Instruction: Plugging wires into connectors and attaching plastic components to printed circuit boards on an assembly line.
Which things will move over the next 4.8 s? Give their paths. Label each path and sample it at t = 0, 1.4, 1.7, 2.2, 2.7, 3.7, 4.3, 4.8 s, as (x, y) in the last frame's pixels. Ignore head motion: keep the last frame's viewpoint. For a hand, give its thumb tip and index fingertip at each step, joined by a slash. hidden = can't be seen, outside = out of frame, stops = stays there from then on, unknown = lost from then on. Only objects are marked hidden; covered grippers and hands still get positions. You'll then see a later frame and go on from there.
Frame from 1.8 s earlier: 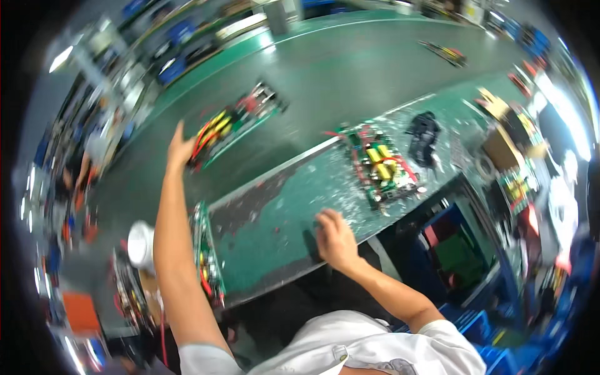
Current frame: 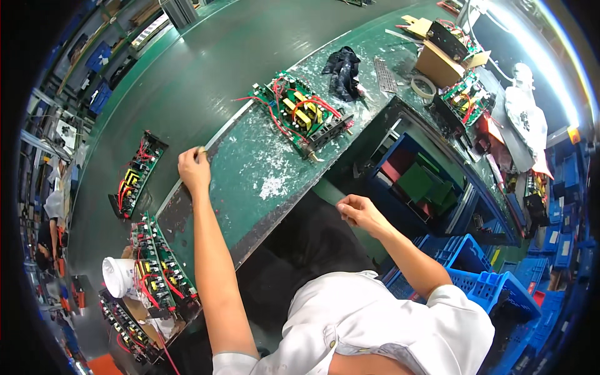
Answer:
green circuit board with yellow transformers and red wires: (354, 2) (354, 2) (354, 2) (320, 4) (336, 12) (217, 151) (227, 205) (227, 205)
left hand: (202, 150)/(197, 149) (203, 153)/(196, 151) (206, 134)/(201, 129) (218, 106)/(210, 102) (212, 115)/(203, 110) (127, 189)/(117, 184) (264, 277)/(260, 268) (296, 277)/(288, 270)
right hand: (339, 206)/(337, 209) (335, 142)/(330, 137) (339, 135)/(316, 114) (319, 4)/outside (337, 3)/(347, 5) (204, 193)/(204, 183) (260, 249)/(250, 245) (385, 77)/(394, 71)

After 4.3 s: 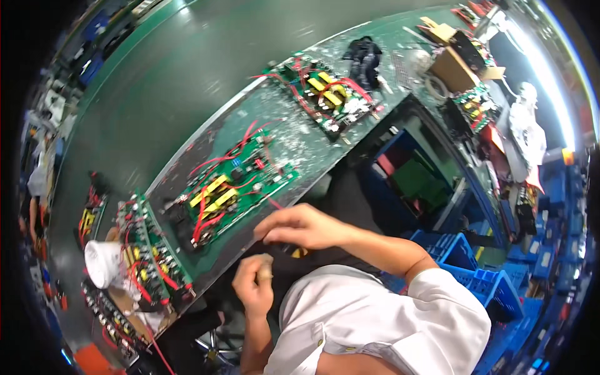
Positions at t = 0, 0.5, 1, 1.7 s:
left hand: (268, 267)/(265, 258) (291, 265)/(283, 257) (309, 252)/(309, 242) (350, 246)/(353, 233)
right hand: (270, 237)/(258, 233) (401, 72)/(410, 68) (397, 115)/(395, 101) (440, 102)/(436, 93)

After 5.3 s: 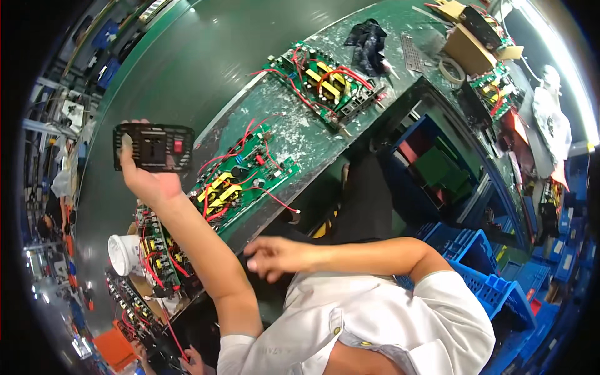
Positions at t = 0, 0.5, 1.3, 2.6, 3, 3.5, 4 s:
black slotted plastic panel with socket and red switch: (155, 148) (153, 158) (158, 128) (291, 165) (300, 156) (293, 171) (116, 101)
left hand: (123, 141)/(127, 125) (131, 160)/(128, 143) (133, 127)/(133, 115) (315, 234)/(297, 207) (319, 259)/(321, 242) (258, 209)/(268, 193) (84, 119)/(91, 95)
right hand: (249, 266)/(246, 256) (238, 255)/(229, 251) (252, 242)/(250, 244) (308, 152)/(290, 147) (317, 140)/(300, 142) (314, 152)/(291, 157) (224, 254)/(212, 229)

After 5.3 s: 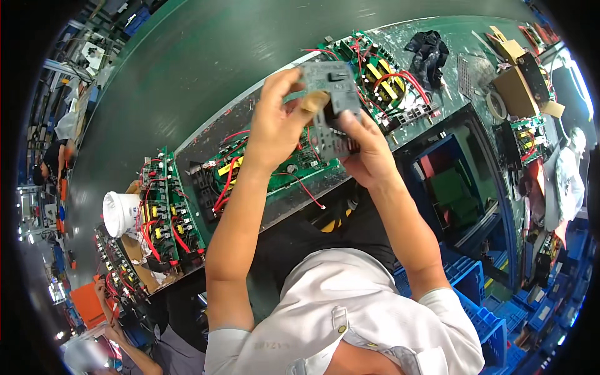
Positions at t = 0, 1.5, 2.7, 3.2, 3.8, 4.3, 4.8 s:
black slotted plastic panel with socket and red switch: (333, 108) (179, 17) (304, 116) (305, 107) (345, 105) (345, 99) (342, 103)
left hand: (315, 94)/(307, 71) (128, 8)/(128, 2) (288, 86)/(285, 64) (268, 72)/(290, 59) (276, 88)/(273, 78) (311, 100)/(304, 85) (300, 100)/(298, 94)
right hand: (347, 113)/(326, 101) (238, 316)/(217, 310) (329, 93)/(289, 96) (332, 98)/(294, 92) (359, 94)/(336, 89) (357, 89)/(334, 89) (335, 100)/(335, 90)

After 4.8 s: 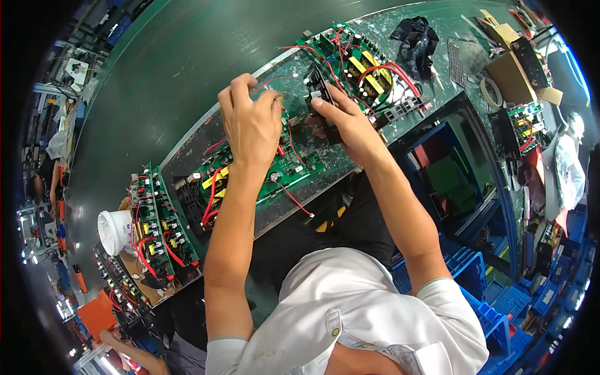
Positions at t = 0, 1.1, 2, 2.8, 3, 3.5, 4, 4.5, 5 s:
black slotted plastic panel with socket and red switch: (322, 101) (309, 107) (308, 106) (304, 109) (304, 109) (300, 111) (306, 103) stops
left hand: (277, 102)/(274, 96) (291, 118)/(287, 111) (209, 132)/(207, 126) (289, 133)/(293, 123) (286, 134)/(287, 126) (291, 127)/(288, 124) (256, 176)/(257, 165) (253, 177)/(253, 169) (318, 147)/(325, 136)
right hand: (314, 100)/(314, 87) (301, 119)/(307, 90) (300, 112)/(307, 91) (300, 114)/(298, 102) (298, 120)/(300, 98) (294, 115)/(302, 86) (311, 157)/(313, 137) (305, 151)/(301, 133) (324, 144)/(318, 138)

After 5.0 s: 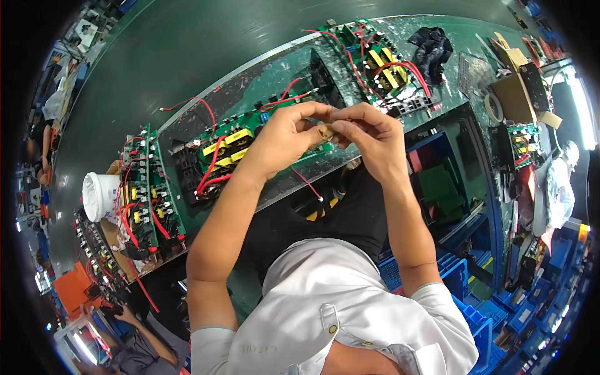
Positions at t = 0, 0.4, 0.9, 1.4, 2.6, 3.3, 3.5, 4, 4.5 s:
black slotted plastic panel with socket and red switch: (325, 82) (325, 82) (324, 76) (317, 100) (317, 108) (319, 100) (318, 95) (320, 99) (320, 101)
left hand: (331, 127)/(337, 118) (325, 133)/(325, 122) (301, 104)/(301, 99) (294, 99)/(294, 93) (299, 98)/(299, 92) (289, 103)/(279, 51) (297, 110)/(305, 79) (297, 115)/(302, 102) (296, 109)/(300, 98)
right hand: (338, 124)/(332, 118) (340, 125)/(336, 133) (322, 76)/(338, 48) (315, 112)/(313, 80) (315, 122)/(319, 87) (304, 106)/(313, 98) (308, 104)/(311, 100) (311, 110)/(313, 109) (314, 112)/(314, 105)

